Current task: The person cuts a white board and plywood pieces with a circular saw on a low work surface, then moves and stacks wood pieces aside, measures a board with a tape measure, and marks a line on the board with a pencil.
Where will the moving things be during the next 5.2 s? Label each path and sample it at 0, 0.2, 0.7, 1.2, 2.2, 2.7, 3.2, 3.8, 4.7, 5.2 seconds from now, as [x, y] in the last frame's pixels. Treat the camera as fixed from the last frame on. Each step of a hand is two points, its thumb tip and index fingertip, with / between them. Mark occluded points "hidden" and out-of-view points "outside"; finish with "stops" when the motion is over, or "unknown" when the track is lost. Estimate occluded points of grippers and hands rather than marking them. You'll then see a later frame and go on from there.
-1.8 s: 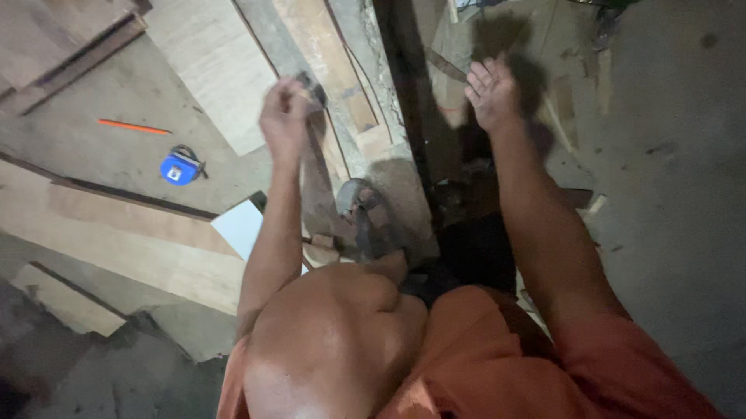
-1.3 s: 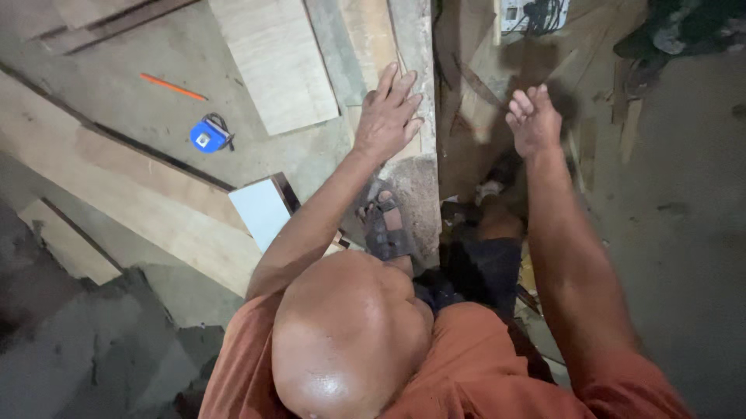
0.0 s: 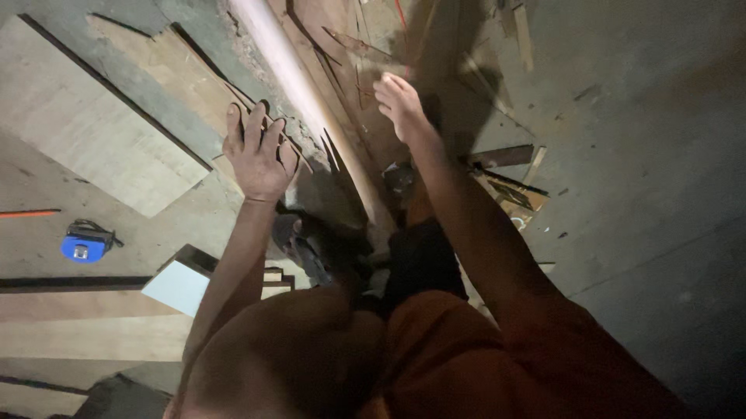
curved plywood piece: hidden hidden hidden hidden hidden [439, 71] [439, 69] [191, 170] [196, 103] [181, 95]
white rectangular board: [178, 286] [178, 286] [178, 286] [178, 286] [178, 286] [178, 286] [178, 286] [178, 286] [211, 302] [207, 304]
left hand: [288, 134]/[282, 117] [287, 136]/[280, 116] [287, 144]/[282, 121] [285, 141]/[281, 117] [281, 137]/[278, 118] [278, 143]/[276, 124] [311, 157]/[290, 131] [246, 193]/[247, 191] [271, 317]/[253, 316] [257, 311]/[255, 307]
right hand: [378, 62]/[374, 59] [375, 87]/[371, 82] [385, 100]/[381, 95] [393, 110]/[396, 113] [394, 105]/[409, 85] [480, 71]/[521, 44] [544, 110]/[528, 112] [261, 106]/[257, 72] [333, 100]/[301, 38] [306, 70]/[307, 13]

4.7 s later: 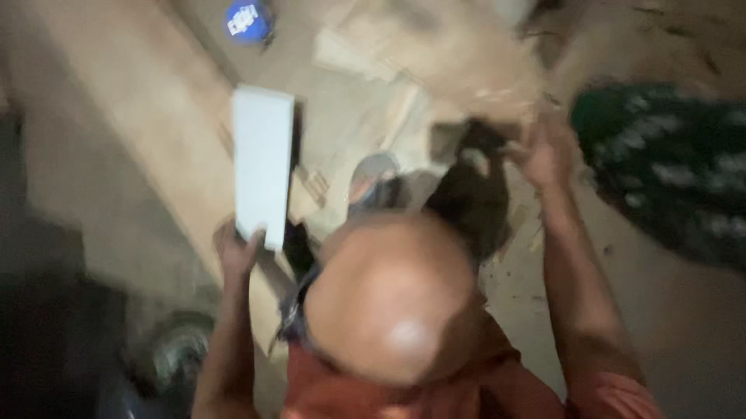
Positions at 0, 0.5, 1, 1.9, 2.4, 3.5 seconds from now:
curved plywood piece: [431, 52] [424, 39] [408, 13] [402, 6] [394, 18] [410, 17]
white rectangular board: [262, 165] [271, 161] [301, 113] [235, 74] [188, 76] [191, 62]
wooden T-square saw guide: [163, 81] [163, 81] [163, 81] [163, 81] [163, 81] [240, 116]
left hand: [263, 228]/[244, 213] [264, 212]/[255, 208] [267, 150]/[266, 157] [228, 138]/[237, 153] [218, 135]/[209, 134] [307, 241]/[289, 220]
right hand: [503, 146]/[539, 97] [522, 114]/[547, 91] [528, 107]/[549, 91] [519, 121]/[544, 58] [518, 114]/[551, 52] [531, 119]/[568, 80]

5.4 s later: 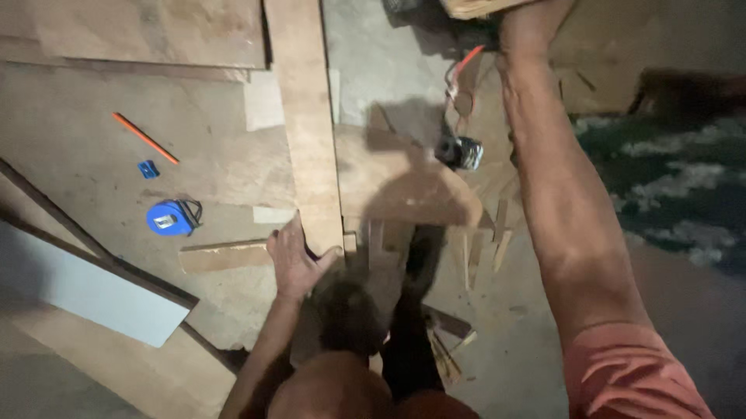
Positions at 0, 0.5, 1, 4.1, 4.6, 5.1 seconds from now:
wooden T-square saw guide: [303, 105] [310, 156] [302, 175] [387, 242] [383, 242] [401, 212]
left hand: [339, 251]/[294, 212] [338, 259]/[292, 220] [334, 261]/[293, 227] [409, 275]/[395, 221] [422, 225]/[393, 182] [409, 194]/[394, 167]

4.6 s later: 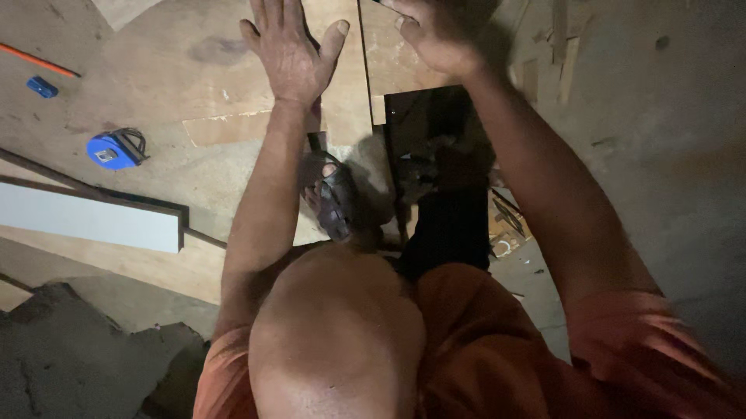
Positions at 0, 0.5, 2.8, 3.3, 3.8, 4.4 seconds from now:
wooden T-square saw guide: [340, 64] [341, 9] outside outside outside outside
left hand: [357, 7]/outside outside outside outside outside outside

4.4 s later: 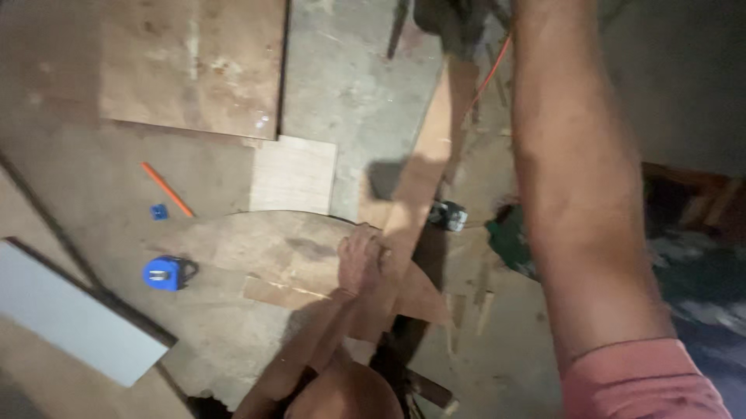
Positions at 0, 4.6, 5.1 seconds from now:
blue circular saw with plywood base: [452, 21] [442, 334] [451, 311]
right hand: [513, 10]/outside [428, 375]/[433, 363] [440, 335]/[450, 326]

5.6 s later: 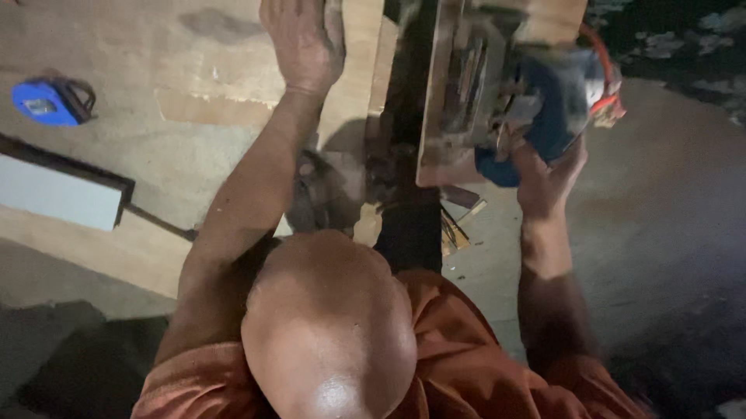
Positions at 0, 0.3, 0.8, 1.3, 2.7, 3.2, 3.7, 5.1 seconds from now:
curved plywood piece: [210, 41] [210, 41] [210, 41] [210, 41] [210, 41] [210, 41] [218, 50] [284, 63]
wooden T-square saw guide: hidden [358, 43] outside outside outside stops
blue circular saw with plywood base: [519, 99] [521, 127] [519, 152] [518, 119] hidden hidden hidden hidden
right hand: [518, 141]/[531, 120] [528, 167]/[542, 136] [547, 179]/[562, 142] [554, 149]/[575, 105] unknown

